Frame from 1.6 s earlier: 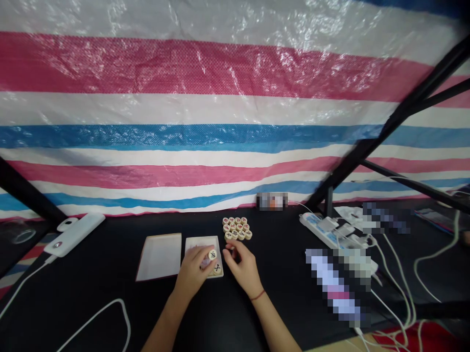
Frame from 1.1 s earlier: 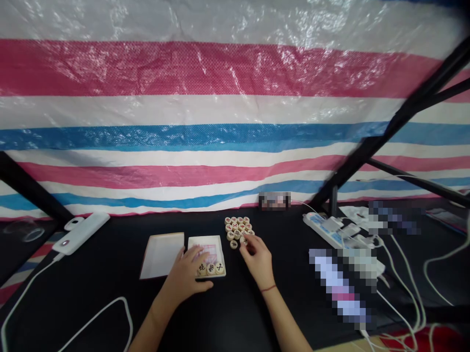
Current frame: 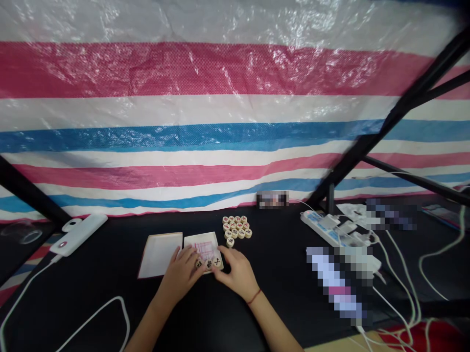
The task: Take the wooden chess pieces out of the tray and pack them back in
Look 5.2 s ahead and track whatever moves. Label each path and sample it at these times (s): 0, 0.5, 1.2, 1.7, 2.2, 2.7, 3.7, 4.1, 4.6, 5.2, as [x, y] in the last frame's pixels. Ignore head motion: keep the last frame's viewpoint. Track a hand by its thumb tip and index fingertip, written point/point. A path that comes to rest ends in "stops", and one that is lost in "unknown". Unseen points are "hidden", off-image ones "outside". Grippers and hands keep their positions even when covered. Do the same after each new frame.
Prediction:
round wooden chess piece: hidden hidden [207, 251] [208, 257] [225, 250] [239, 245] [238, 243] stops
left hand: [202, 267]/[203, 258] [200, 265]/[200, 267] [211, 254]/[210, 250] [211, 262]/[210, 251] [217, 263]/[218, 251] [211, 259]/[214, 254] [211, 258]/[214, 252] [215, 261]/[216, 262] [214, 262]/[218, 263] [210, 264]/[210, 267]
right hand: [215, 266]/[217, 250] [214, 273]/[214, 257] [234, 254]/[231, 245] [241, 249]/[241, 241] [231, 253]/[230, 245] [241, 250]/[238, 241] [233, 252]/[233, 247] [219, 274]/[216, 255] [218, 274]/[215, 256] [217, 272]/[214, 262]

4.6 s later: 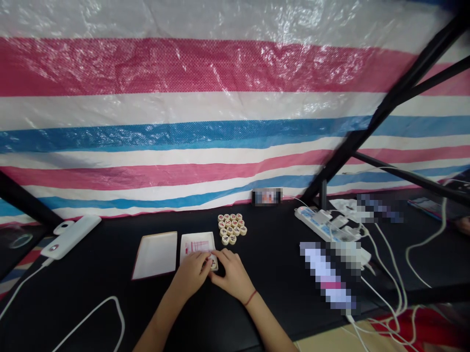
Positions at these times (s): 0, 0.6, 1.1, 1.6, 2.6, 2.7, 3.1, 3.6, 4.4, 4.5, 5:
round wooden chess piece: hidden [212, 263] [233, 245] hidden hidden hidden hidden hidden hidden hidden hidden
round wooden chess piece: hidden hidden [203, 248] [212, 254] [241, 242] stops
round wooden chess piece: [211, 261] [211, 261] [211, 261] [211, 261] [211, 261] [211, 261] hidden hidden [205, 249] [206, 250] [218, 257]
left hand: [209, 260]/[213, 261] [204, 262]/[205, 265] [207, 251]/[207, 248] [212, 259]/[212, 249] [207, 258]/[211, 253] [207, 258]/[211, 253] [207, 258]/[210, 252] [212, 262]/[213, 262] [208, 251]/[208, 247] [209, 252]/[209, 246] [215, 262]/[218, 252]
right hand: [213, 272]/[209, 254] [212, 270]/[209, 260] [234, 249]/[231, 240] [230, 252]/[231, 245] [242, 246]/[240, 240] [242, 245]/[239, 239] [242, 242]/[242, 237] [217, 278]/[212, 260] [251, 249]/[249, 237] [252, 247]/[250, 237] [238, 250]/[240, 242]

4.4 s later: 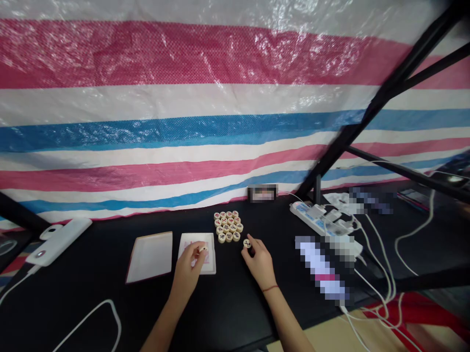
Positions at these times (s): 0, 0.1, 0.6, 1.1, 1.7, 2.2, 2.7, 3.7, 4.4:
white square tray: [197, 254] [197, 254] [197, 254] [196, 253] [194, 252] [193, 253] [192, 254] [198, 238] [198, 238]
folded red-and-white paper chessboard: [201, 254] [201, 254] [201, 254] [201, 254] [201, 254] [201, 254] [184, 257] [236, 263] [240, 261]
round wooden chess piece: [201, 249] [203, 250] [215, 256] [249, 240] [243, 235] stops
left hand: [204, 251]/[204, 247] [205, 252]/[205, 246] [212, 261]/[214, 251] [207, 272]/[205, 254] [207, 266]/[203, 252] [196, 255]/[193, 242] [181, 268]/[179, 254] [190, 261]/[188, 259] [196, 280]/[196, 289]
right hand: [247, 246]/[245, 235] [249, 244]/[247, 234] [234, 248]/[236, 240] [249, 243]/[248, 235] [245, 238]/[244, 236] [232, 242]/[228, 239] [192, 249]/[192, 242] [236, 261]/[234, 255] [207, 278]/[206, 283]

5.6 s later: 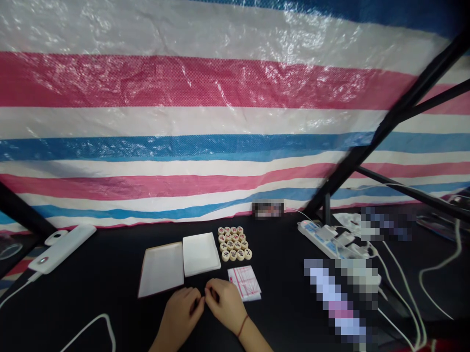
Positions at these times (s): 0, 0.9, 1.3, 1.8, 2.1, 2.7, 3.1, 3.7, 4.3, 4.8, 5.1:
white square tray: [201, 254] [201, 254] [201, 254] [201, 254] [203, 265] [206, 290] [205, 290] [208, 296] stops
folded red-and-white paper chessboard: [245, 284] [245, 284] [245, 284] [243, 285] [245, 295] [221, 303] [205, 295] [209, 297] stops
round wooden chess piece: [221, 231] [221, 231] [221, 231] [221, 231] [221, 231] [221, 231] [221, 231] [215, 231] [208, 231] [196, 270] [192, 272]
left hand: [200, 297]/[197, 309] [199, 297]/[196, 310] [201, 297]/[196, 311] [198, 282]/[204, 272] [195, 287]/[204, 286] [187, 271]/[189, 265] [185, 275]/[187, 262] [212, 320]/[215, 301] [173, 283]/[175, 269] [193, 281]/[196, 268] [191, 275]/[193, 273]
right hand: [209, 292]/[207, 296] [209, 292]/[207, 296] [210, 292]/[207, 297] [245, 288]/[237, 276] [246, 291]/[240, 285] [217, 294]/[212, 276] [201, 286]/[195, 266] [217, 231]/[219, 227] [208, 238]/[206, 233] [193, 277]/[194, 267] [201, 271]/[201, 266]

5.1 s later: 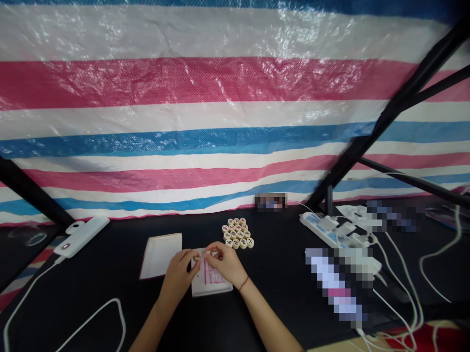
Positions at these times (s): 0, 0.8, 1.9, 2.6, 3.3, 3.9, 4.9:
round wooden chess piece: [209, 253] [210, 255] [202, 256] [200, 259] hidden hidden hidden
round wooden chess piece: [231, 222] [231, 222] hidden [215, 223] [211, 257] [204, 259] hidden
round wooden chess piece: hidden hidden hidden hidden [219, 255] [209, 259] [210, 259]
left hand: [197, 260]/[199, 258] [197, 257]/[201, 249] [198, 260]/[205, 251] [204, 258]/[203, 239] [210, 262]/[211, 265] [204, 262]/[206, 253] [206, 261]/[213, 252]
right hand: [206, 256]/[206, 251] [213, 260]/[207, 253] [226, 219]/[227, 216] [215, 227]/[213, 223] [218, 253]/[220, 251] [216, 264]/[207, 261] [231, 220]/[232, 218]

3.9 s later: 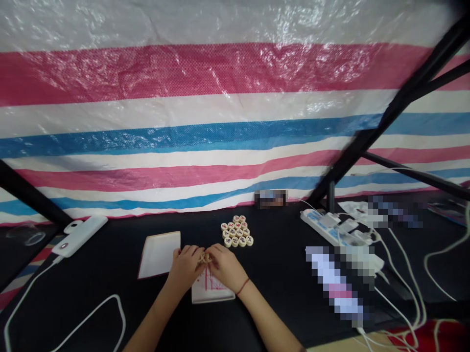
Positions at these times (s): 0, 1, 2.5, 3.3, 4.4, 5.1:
round wooden chess piece: [236, 219] hidden [209, 258] hidden hidden hidden
round wooden chess piece: hidden hidden [221, 248] [224, 253] [216, 255] [213, 257]
left hand: [202, 260]/[205, 251] [205, 259]/[211, 250] [210, 259]/[211, 260] [213, 260]/[216, 251] [216, 260]/[218, 247] [216, 260]/[219, 240]
right hand: [214, 263]/[205, 260] [230, 218]/[231, 216] [219, 249]/[219, 245] [223, 257]/[220, 252] [238, 215]/[240, 210] [241, 215]/[242, 212]

